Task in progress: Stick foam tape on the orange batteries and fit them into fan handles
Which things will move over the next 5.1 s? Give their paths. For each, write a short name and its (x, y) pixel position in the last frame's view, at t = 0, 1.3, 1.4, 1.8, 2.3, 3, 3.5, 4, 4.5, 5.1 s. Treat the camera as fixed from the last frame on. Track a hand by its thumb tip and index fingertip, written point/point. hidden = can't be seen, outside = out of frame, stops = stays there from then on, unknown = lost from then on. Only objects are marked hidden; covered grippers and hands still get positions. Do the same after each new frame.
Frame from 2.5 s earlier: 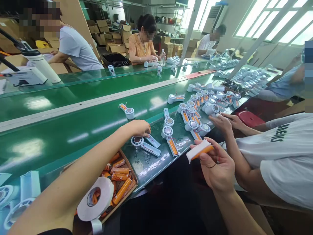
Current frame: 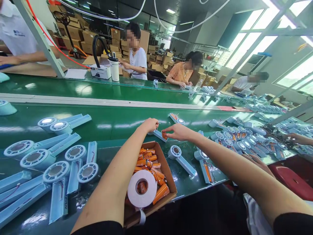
white foam tape roll: (142, 188) (142, 188) (142, 188) (142, 188) (142, 188) (139, 186) (108, 185) (116, 194) (137, 205) (153, 203)
orange battery: (164, 135) (171, 133) (171, 133) hidden hidden (165, 126) stops
orange battery: hidden hidden hidden hidden hidden hidden hidden (151, 163) (188, 185) (179, 193)
light blue fan housing: (157, 133) (161, 133) (162, 133) (162, 131) (165, 137) (172, 130) stops
left hand: (159, 130)/(157, 127) (164, 127)/(161, 126) (164, 127)/(161, 126) (166, 128)/(163, 127) (167, 128)/(165, 126) (129, 204)/(145, 182) (110, 209)/(123, 193) (115, 211)/(124, 202) (130, 222)/(140, 216) (152, 218)/(158, 208)

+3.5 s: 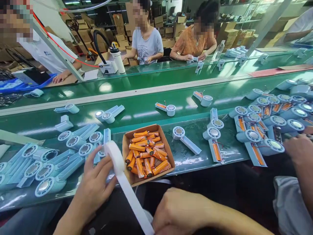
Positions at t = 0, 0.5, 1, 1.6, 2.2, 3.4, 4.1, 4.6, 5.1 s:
white foam tape roll: (114, 157) (125, 165) (141, 173) (155, 173) (140, 158) (142, 163) (141, 158) (136, 158) (126, 161)
orange battery: hidden (151, 143) (168, 157) (169, 164) (251, 135) (169, 113) hidden hidden hidden
light blue fan housing: (184, 138) (184, 138) (184, 138) (184, 138) (184, 138) (164, 114) (167, 103) (174, 104) (174, 104)
left hand: (115, 172)/(122, 163) (121, 174)/(126, 169) (130, 181)/(138, 179) (144, 180)/(153, 175) (150, 166)/(151, 159) (163, 109)/(162, 111) (147, 143)/(148, 142) (132, 170)/(135, 164) (120, 172)/(124, 166)
right hand: (147, 234)/outside (143, 144)/(143, 140) (158, 162)/(162, 148) (164, 170)/(158, 154) (252, 131)/(261, 124) (167, 114)/(166, 112) (170, 107)/(168, 102) (150, 220)/(159, 217) (149, 149)/(152, 149)

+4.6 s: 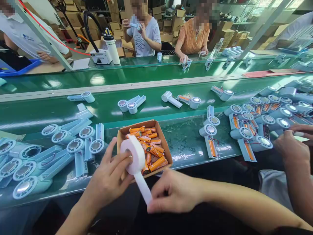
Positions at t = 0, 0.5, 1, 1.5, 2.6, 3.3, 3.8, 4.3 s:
white foam tape roll: (133, 155) (121, 158) (143, 168) (152, 167) (139, 153) stops
orange battery: hidden (157, 146) (180, 151) (163, 151) (213, 152) (165, 112) (168, 116) hidden
light blue fan housing: (136, 104) (136, 104) (136, 104) (136, 104) (154, 101) (160, 115) (164, 116) hidden
left hand: (128, 168)/(132, 162) (115, 170)/(119, 164) (129, 178)/(142, 174) (143, 175)/(154, 170) (156, 107)/(153, 104) (156, 111)/(157, 111) (162, 103)/(160, 104) (136, 156)/(140, 145)
right hand: (148, 220)/(158, 217) (146, 146)/(149, 146) (166, 157)/(171, 146) (165, 159)/(163, 146) (222, 144)/(229, 129) (165, 110)/(161, 105) (164, 113)/(162, 116) unknown

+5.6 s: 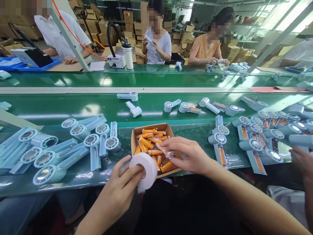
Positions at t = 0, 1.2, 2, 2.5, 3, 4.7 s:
white foam tape roll: (144, 170) (160, 161) (146, 150) (148, 152) (149, 154) (153, 156)
orange battery: (164, 149) (174, 161) (254, 131) (229, 143) hidden hidden
light blue fan housing: (171, 105) (171, 105) (171, 105) (186, 99) (177, 122) (180, 113)
left hand: (130, 177)/(144, 174) (162, 172)/(171, 165) (152, 163)/(159, 158) (201, 110)/(194, 104) (173, 123)/(172, 123) (162, 153)/(160, 145)
right hand: (165, 157)/(159, 155) (181, 168)/(175, 161) (261, 129)/(252, 127) (233, 135)/(236, 126) (169, 116)/(170, 111) (180, 115)/(180, 115)

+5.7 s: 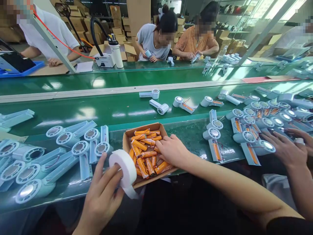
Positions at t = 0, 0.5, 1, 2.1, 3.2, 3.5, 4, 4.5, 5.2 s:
white foam tape roll: (123, 168) (148, 168) (161, 173) (157, 155) (157, 155) (157, 155) (157, 155) (157, 155) (138, 157)
orange battery: (158, 148) (174, 151) (175, 166) (230, 159) (170, 106) (173, 105) (178, 102) (183, 100) (183, 100)
light blue fan housing: (160, 107) (160, 107) (160, 107) (173, 100) (166, 112) (164, 112) (164, 108) (178, 103) (178, 103)
left hand: (117, 182)/(125, 174) (139, 175)/(150, 171) (153, 179)/(161, 176) (181, 102)/(172, 102) (166, 113)/(164, 110) (166, 110)/(163, 109) (168, 102)/(166, 104) (159, 137)/(161, 129) (135, 175)/(138, 165)
right hand: (159, 156)/(158, 149) (174, 158)/(166, 145) (175, 175)/(176, 171) (240, 155)/(232, 151) (169, 108)/(168, 102) (170, 115)/(166, 112) (167, 105)/(169, 101) (200, 149)/(193, 145) (151, 222)/(170, 221)

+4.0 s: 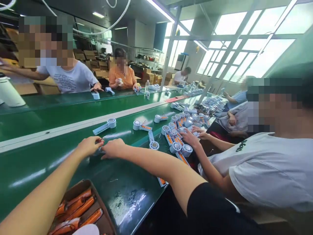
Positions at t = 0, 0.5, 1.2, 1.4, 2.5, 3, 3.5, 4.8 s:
white foam tape roll: (87, 230) (87, 230) outside outside outside outside outside hidden
orange battery: hidden hidden hidden hidden (118, 228) (123, 205) (130, 226) hidden
light blue fan housing: (100, 149) (118, 138) stops
light blue fan housing: (107, 125) (107, 125) (107, 125) (107, 125) (107, 125) (107, 125) (107, 125) (128, 118)
left hand: (101, 143)/(100, 146) (78, 216)/(87, 194) outside outside outside outside outside (126, 124)/(123, 122)
right hand: (98, 149)/(101, 142) (139, 194)/(132, 193) unknown

